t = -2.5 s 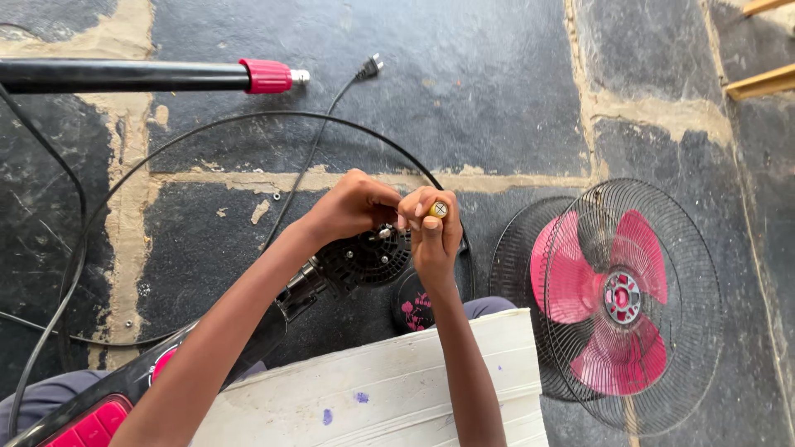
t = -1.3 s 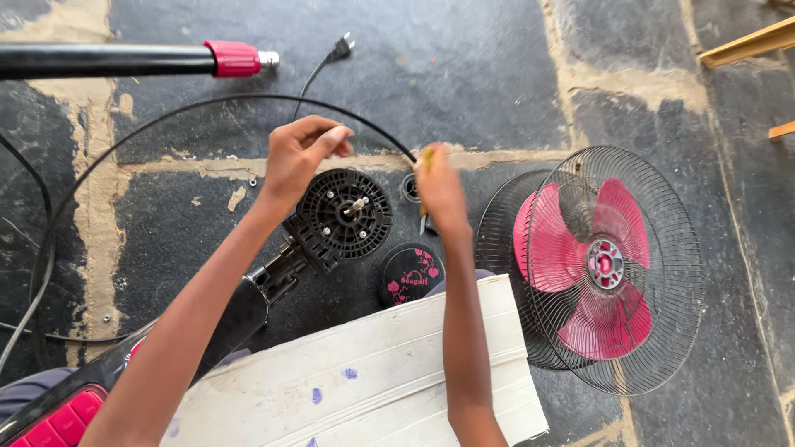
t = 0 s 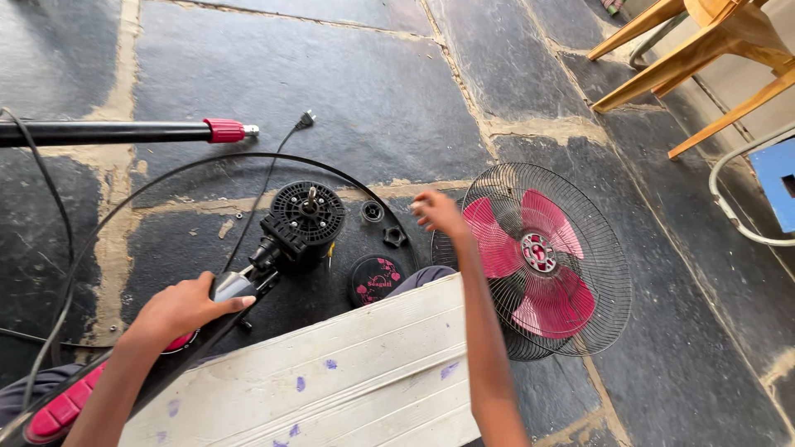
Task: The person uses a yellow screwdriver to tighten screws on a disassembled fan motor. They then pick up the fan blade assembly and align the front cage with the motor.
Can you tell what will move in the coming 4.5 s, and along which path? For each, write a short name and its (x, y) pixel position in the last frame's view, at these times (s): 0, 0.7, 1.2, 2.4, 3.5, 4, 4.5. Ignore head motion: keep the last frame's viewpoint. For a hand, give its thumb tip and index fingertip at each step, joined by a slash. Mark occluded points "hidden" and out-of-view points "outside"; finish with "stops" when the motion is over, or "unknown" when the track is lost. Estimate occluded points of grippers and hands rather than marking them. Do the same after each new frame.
black wire fan cage with black hub: (538, 253) (538, 253) (538, 253) (547, 230) (337, 179) (313, 209) (319, 206)
black fan motor with pink-buttoned control column: (257, 271) (240, 284) (265, 280) (256, 273) stops
left hand: (249, 302)/(208, 297) (228, 319)/(206, 295) (249, 267)/(232, 258) (453, 209)/(453, 200) (128, 257)/(148, 243) (158, 323)/(159, 308) (215, 335)/(197, 321)
right hand: (417, 206)/(417, 202) (438, 252)/(458, 232) (580, 305)/(608, 305) (594, 318)/(602, 310) (484, 150)/(480, 132) (440, 145)/(433, 128) (426, 125)/(423, 115)

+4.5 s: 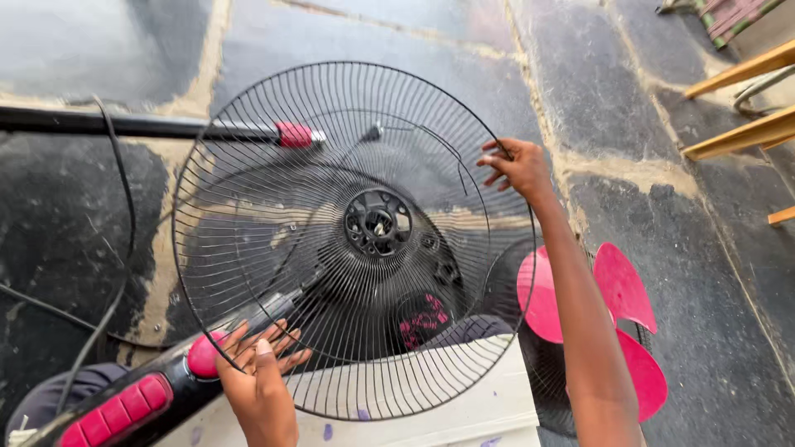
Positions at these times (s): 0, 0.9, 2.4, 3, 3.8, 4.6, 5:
black wire fan cage with black hub: (378, 223) (353, 226) (357, 229) (354, 222) stops
left hand: (261, 339)/(245, 321) (301, 377)/(265, 354) (302, 388)/(288, 372) (278, 362)/(249, 339) (269, 355)/(250, 328) (229, 330)/(216, 296) (215, 307)/(207, 273)
right hand: (488, 157)/(485, 146) (430, 133)/(427, 118) (426, 128)/(421, 110) (441, 144)/(441, 128) (450, 151)/(450, 137) (466, 173)/(463, 161) (478, 190)/(473, 178)

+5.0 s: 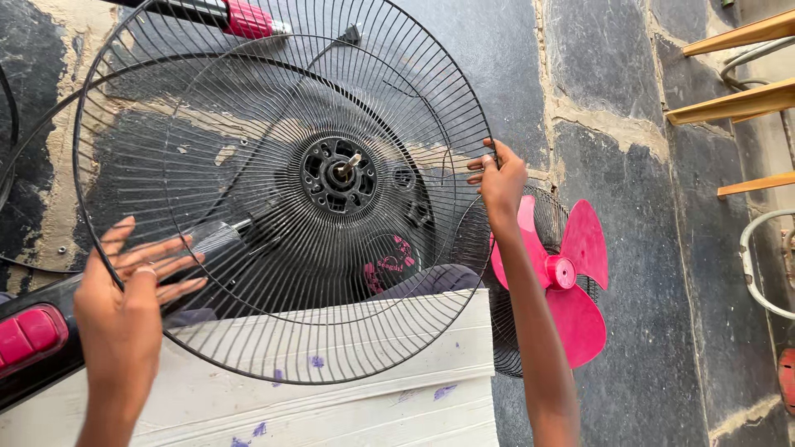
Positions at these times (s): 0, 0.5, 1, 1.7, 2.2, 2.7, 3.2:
left hand: (145, 270)/(135, 221) (127, 257)/(123, 209) (132, 255)/(127, 206) (138, 280)/(127, 236) (142, 260)/(139, 217) (140, 256)/(138, 210) (141, 253)/(135, 207)

